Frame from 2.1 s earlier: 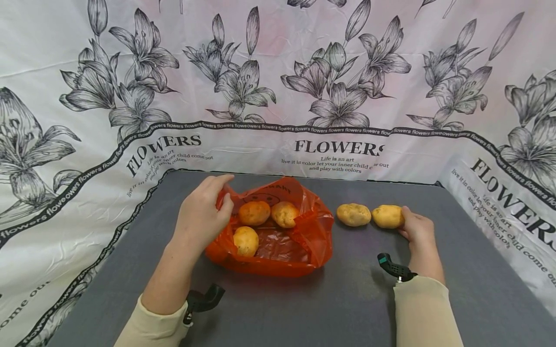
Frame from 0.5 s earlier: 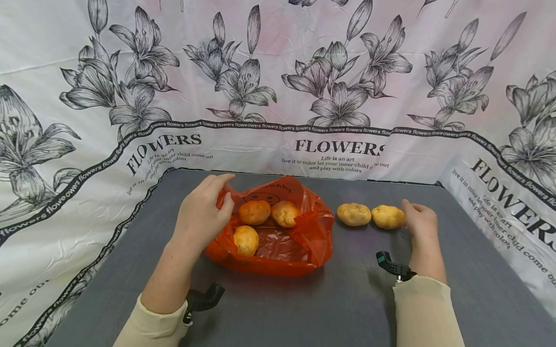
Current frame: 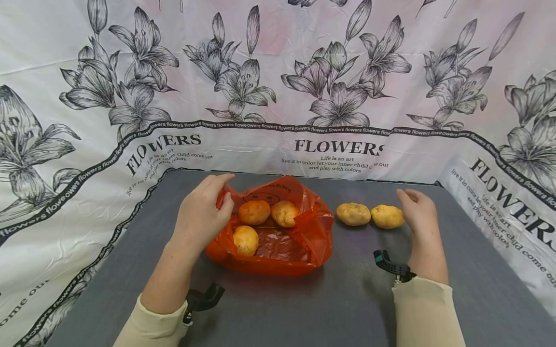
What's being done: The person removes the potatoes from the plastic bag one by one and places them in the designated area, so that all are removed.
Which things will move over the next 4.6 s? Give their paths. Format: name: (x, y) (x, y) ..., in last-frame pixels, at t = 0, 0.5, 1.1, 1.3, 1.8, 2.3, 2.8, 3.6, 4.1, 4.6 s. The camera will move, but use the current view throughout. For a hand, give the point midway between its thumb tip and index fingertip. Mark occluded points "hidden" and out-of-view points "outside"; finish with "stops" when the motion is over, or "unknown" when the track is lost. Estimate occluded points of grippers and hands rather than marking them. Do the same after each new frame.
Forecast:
right hand: (407, 189) (392, 179) (375, 173) (367, 174) (342, 182) (320, 192) (297, 202) (275, 220) (270, 226) (277, 221)

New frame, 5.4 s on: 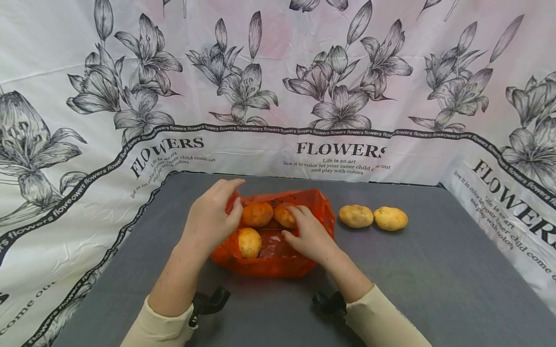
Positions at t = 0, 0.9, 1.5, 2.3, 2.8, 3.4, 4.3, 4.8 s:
potato with gray patch: (287, 215) (289, 216) (289, 219) (287, 220) (287, 217) (290, 215) (305, 210) (320, 206)
right hand: (288, 219) (300, 219) (301, 222) (299, 220) (299, 217) (302, 213) (320, 207) (334, 205)

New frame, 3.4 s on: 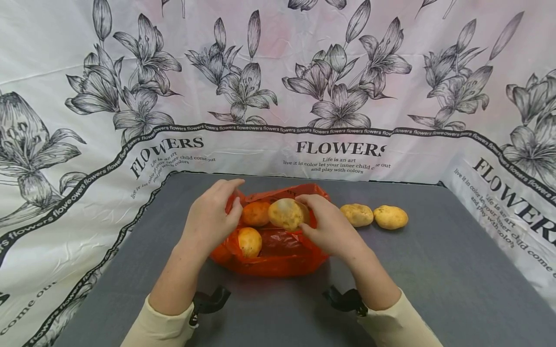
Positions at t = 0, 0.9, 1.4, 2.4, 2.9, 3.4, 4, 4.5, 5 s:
potato with gray patch: (288, 214) (302, 208) (317, 205) (348, 204) (357, 210) (361, 217) (361, 227) (360, 233) (359, 234)
right hand: (301, 212) (319, 207) (333, 204) (363, 200) (371, 206) (376, 215) (374, 227) (373, 231) (373, 231)

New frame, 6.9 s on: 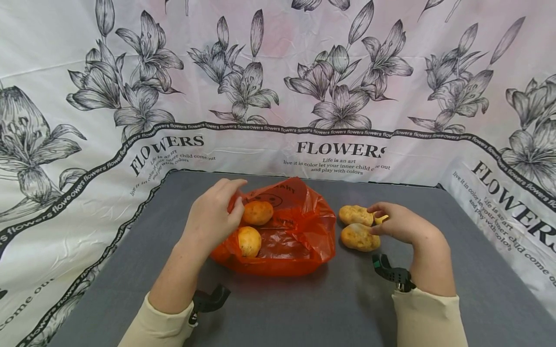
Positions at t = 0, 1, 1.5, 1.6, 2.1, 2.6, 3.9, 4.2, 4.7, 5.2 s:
right hand: (369, 221) (350, 211) (338, 211) (335, 211) (323, 212) (310, 215) (286, 226) (281, 229) (275, 232) (269, 236)

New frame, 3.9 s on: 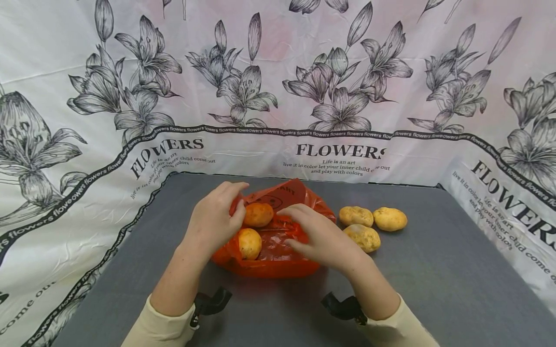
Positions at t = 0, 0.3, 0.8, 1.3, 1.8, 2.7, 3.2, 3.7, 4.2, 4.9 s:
lumpy yellow potato: (249, 244) (249, 244) (249, 244) (249, 244) (250, 244) (261, 241) (263, 241) (262, 242) (263, 244) (264, 239)
right hand: (286, 227) (281, 230) (275, 233) (269, 238) (262, 248) (266, 244) (274, 241) (275, 239) (274, 240) (278, 236)

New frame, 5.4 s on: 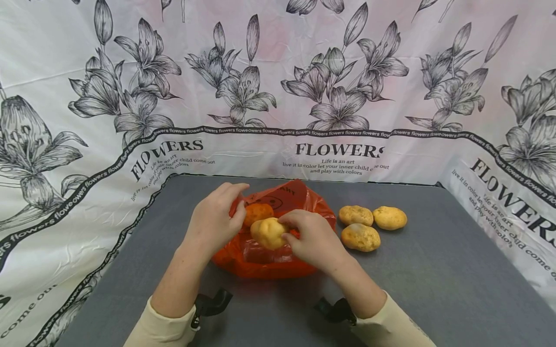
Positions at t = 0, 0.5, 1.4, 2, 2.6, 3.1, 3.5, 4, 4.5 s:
lumpy yellow potato: (269, 233) (276, 228) (289, 221) (300, 216) (317, 211) (334, 209) (345, 209) (362, 208) (376, 207)
right hand: (284, 229) (292, 223) (308, 216) (320, 211) (338, 206) (354, 203) (367, 203) (384, 203) (398, 203)

